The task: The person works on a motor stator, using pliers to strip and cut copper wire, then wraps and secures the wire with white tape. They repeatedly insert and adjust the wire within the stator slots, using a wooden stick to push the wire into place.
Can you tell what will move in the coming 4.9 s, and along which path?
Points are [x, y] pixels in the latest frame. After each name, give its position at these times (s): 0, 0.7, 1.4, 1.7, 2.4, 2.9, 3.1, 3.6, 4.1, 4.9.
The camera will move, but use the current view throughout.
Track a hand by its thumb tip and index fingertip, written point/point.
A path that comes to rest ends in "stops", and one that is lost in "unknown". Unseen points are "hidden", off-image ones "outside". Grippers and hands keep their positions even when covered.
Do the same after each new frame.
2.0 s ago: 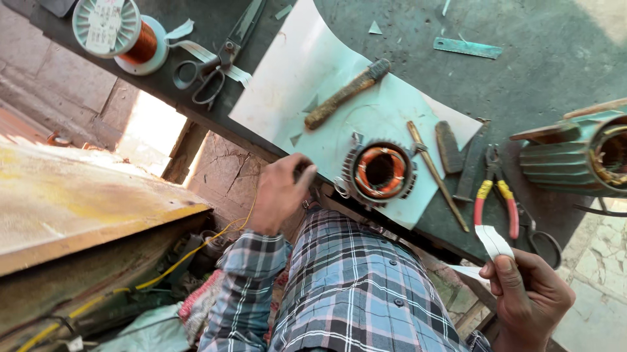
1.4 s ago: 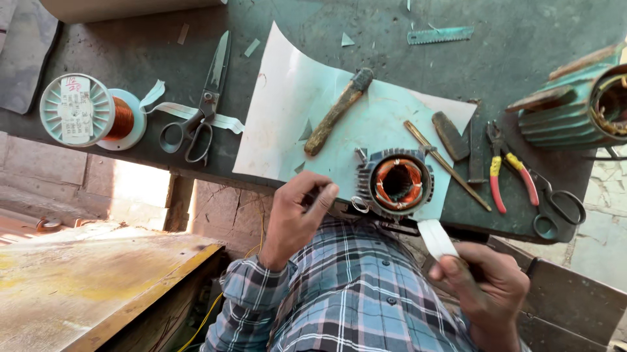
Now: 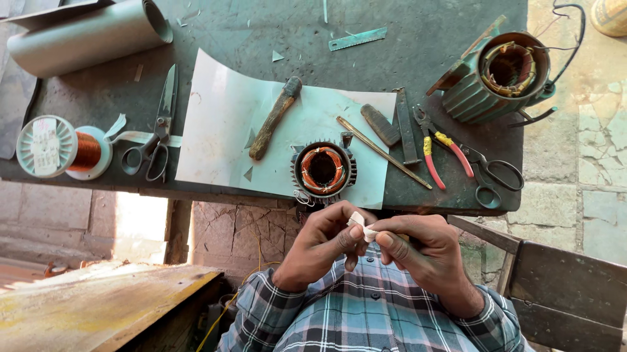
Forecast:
strip of white cloth tape: [362, 227] [351, 230] [342, 239] [338, 240] [328, 214] [317, 201] [319, 203] [315, 205] [320, 217] [344, 222]
thin piece of copper wire: hidden [408, 191] [384, 220] [428, 236] [400, 224] [385, 238] [378, 221] [370, 246] [379, 225] [346, 220]
left hand: [358, 225]/[365, 228] [351, 236]/[355, 235] [339, 250]/[338, 248] [334, 250]/[335, 251] [316, 215]/[324, 215] [301, 199]/[310, 201] [295, 198]/[303, 201] [309, 205]/[317, 205] [314, 221]/[317, 217] [337, 224]/[338, 208]
right hand: [382, 236]/[372, 227] [451, 203]/[429, 211] [480, 218]/[454, 199] [472, 212]/[457, 211] [481, 227]/[528, 210] [462, 239]/[505, 214] [459, 233]/[505, 220] [442, 245]/[465, 214] [458, 218]/[458, 205] [358, 231]/[362, 219]

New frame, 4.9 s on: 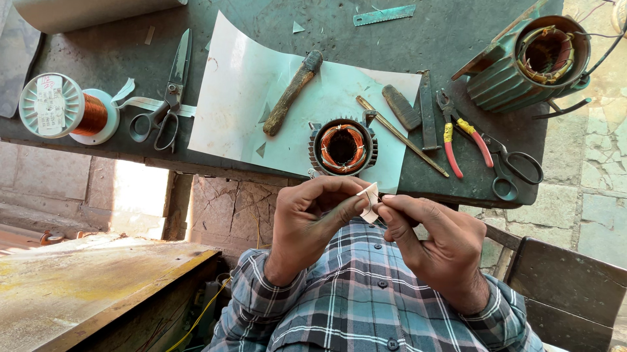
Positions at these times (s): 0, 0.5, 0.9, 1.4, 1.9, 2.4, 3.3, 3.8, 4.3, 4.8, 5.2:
strip of white cloth tape: [368, 201] [368, 205] [369, 205] [373, 201] [371, 207] [372, 211] [375, 222] [380, 224] [371, 217] [385, 225] [357, 195]
thin piece of copper wire: [370, 199] [370, 200] [368, 197] [368, 200] [369, 204] [370, 211] hidden hidden [371, 218] [338, 191] [309, 167]
left hand: [361, 203]/[362, 187] [361, 202]/[359, 187] [363, 203]/[361, 187] [367, 210]/[369, 199] [348, 200]/[358, 189] [355, 205]/[360, 203] [357, 213]/[368, 214] [379, 227]/[375, 216] [359, 211]/[358, 204] [376, 223]/[378, 216] [321, 167]/[341, 165]
right hand: [383, 211]/[387, 199] [376, 214]/[383, 201] [374, 214]/[379, 199] [373, 214]/[381, 200] [374, 218]/[387, 205] [377, 224]/[389, 210] [385, 230]/[393, 216] [387, 232]/[396, 218] [383, 228]/[395, 214] [387, 230]/[396, 210] [370, 228]/[357, 192]

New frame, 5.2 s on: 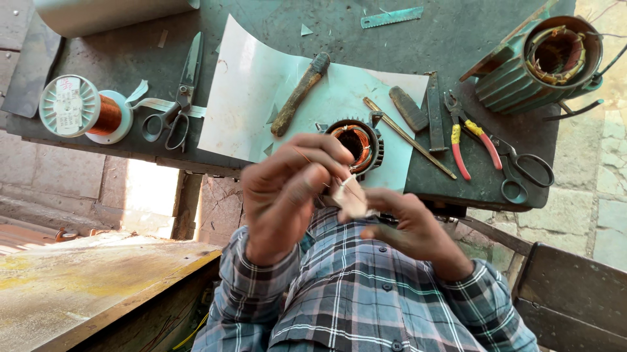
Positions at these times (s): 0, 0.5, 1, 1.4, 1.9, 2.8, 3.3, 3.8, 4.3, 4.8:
small blue motor stator with copper windings: [354, 147] [354, 147] [354, 147] [354, 147] [354, 147] [354, 147] [354, 147] [354, 147] [354, 147] [344, 134]
strip of white cloth tape: [352, 198] [347, 190] [349, 204] [379, 207] [414, 214] [456, 224] [445, 202] [387, 182] [388, 159] [384, 131]
thin piece of copper wire: [302, 171] [261, 139] [258, 167] [352, 193] [371, 195] [396, 210] [433, 126] hidden hidden hidden
left hand: [314, 171]/[334, 169] [156, 96]/[193, 92] [84, 110]/[112, 105] [313, 161]/[326, 155] [315, 173]/[326, 166] [353, 213]/[351, 206] [296, 189]/[279, 167] [292, 131]/[294, 101] [333, 121]/[348, 98] [334, 122]/[343, 107]
right hand: [366, 232]/[354, 195] [374, 219]/[366, 216] [388, 226]/[379, 233] [397, 223]/[396, 207] [408, 214]/[403, 208] [451, 234]/[449, 226] [461, 142]/[462, 147] [389, 115]/[392, 121] [404, 161]/[411, 158] [370, 137]/[377, 126]

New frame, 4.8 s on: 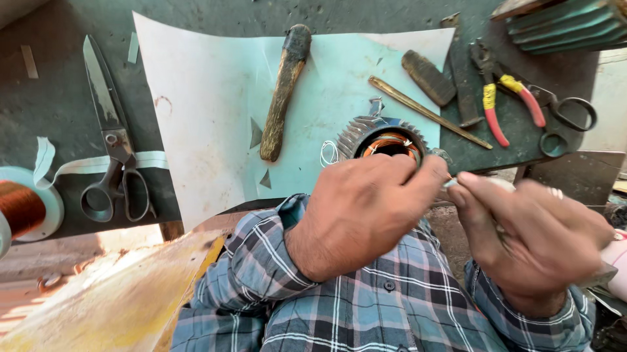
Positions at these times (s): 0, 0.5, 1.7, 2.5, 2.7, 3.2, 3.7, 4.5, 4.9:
small blue motor stator with copper windings: [380, 147] [377, 170] [392, 187] [385, 175] [379, 172] [371, 172] [371, 172] [383, 177] [377, 175]
strip of white cloth tape: [492, 184] [468, 168] hidden hidden hidden [461, 193] [460, 195] [437, 195] [452, 194]
thin piece of copper wire: hidden [458, 150] hidden [455, 210] [445, 197] [397, 233] [399, 229] hidden hidden
left hand: [414, 189]/[427, 167] [379, 194]/[357, 144] [347, 222]/[333, 153] [351, 220]/[342, 157] [335, 217]/[336, 167] [379, 241]/[367, 215] [374, 240]/[371, 222] [366, 224]/[319, 162] [328, 195]/[302, 158]
right hand: [466, 191]/[477, 176] [476, 166]/[485, 165] [493, 181]/[492, 176] [471, 202]/[467, 193] [477, 187]/[475, 181] [434, 237]/[451, 227] [428, 237]/[443, 224] [444, 150]/[448, 145] [487, 167]/[491, 165]

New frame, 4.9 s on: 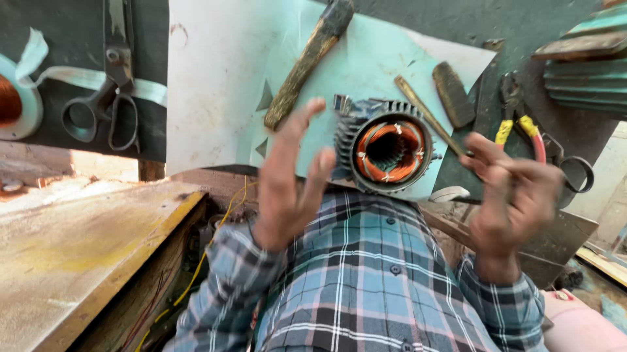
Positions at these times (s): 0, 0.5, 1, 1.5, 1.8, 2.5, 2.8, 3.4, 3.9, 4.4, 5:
small blue motor stator with copper windings: [385, 148] [387, 150] [381, 140] [380, 136] [382, 140] [383, 149] [385, 153] [388, 152] [397, 153] stops
strip of white cloth tape: [449, 194] [480, 188] [517, 180] [502, 177] [509, 179] hidden hidden hidden hidden hidden hidden
left hand: [329, 154]/[314, 109] [374, 157]/[379, 106] [328, 160]/[327, 137] [391, 206]/[355, 123] [392, 210]/[361, 126] [395, 211]/[356, 122] [396, 214]/[357, 119] [396, 214]/[359, 119] [395, 177]/[392, 169] [391, 164]/[387, 164] [390, 169]/[379, 166]
right hand: [492, 175]/[496, 174] [464, 204]/[480, 199] [480, 214]/[488, 200] [489, 230]/[467, 208] [485, 236]/[460, 216] [440, 209]/[418, 178] [428, 203]/[408, 170] [417, 196]/[398, 166] [420, 196]/[405, 165] [418, 181]/[413, 153] [420, 182]/[416, 157]

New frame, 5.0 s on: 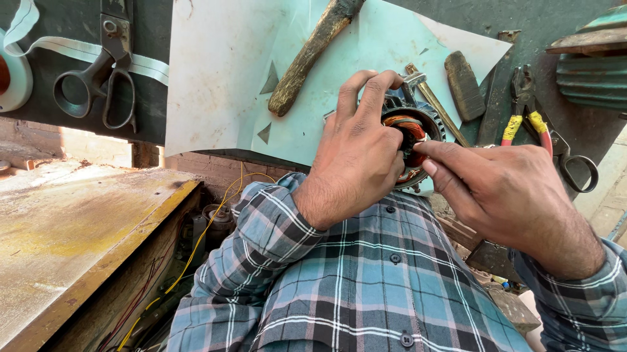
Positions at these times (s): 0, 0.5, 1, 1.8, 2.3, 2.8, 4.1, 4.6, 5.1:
small blue motor stator with copper windings: [405, 140] [403, 139] [404, 141] [387, 134] [387, 134] [387, 134] [390, 117] stops
strip of white cloth tape: hidden hidden hidden hidden [468, 165] [470, 128] [464, 143] [466, 152] [464, 151]
thin piece of copper wire: hidden hidden hidden [440, 143] [443, 174] [427, 168] hidden hidden hidden
left hand: [395, 158]/[384, 155] [395, 159]/[393, 155] [389, 159]/[387, 152] [406, 145]/[412, 120] [380, 149]/[387, 131] [350, 148]/[340, 108] [381, 188]/[367, 93] stops
right hand: [427, 173]/[423, 146] [429, 169]/[423, 146] [424, 171]/[419, 153] [453, 172]/[458, 146] [478, 201]/[478, 169] [463, 193]/[441, 162] [433, 194]/[420, 176] [436, 205]/[414, 182] [435, 193]/[410, 175]

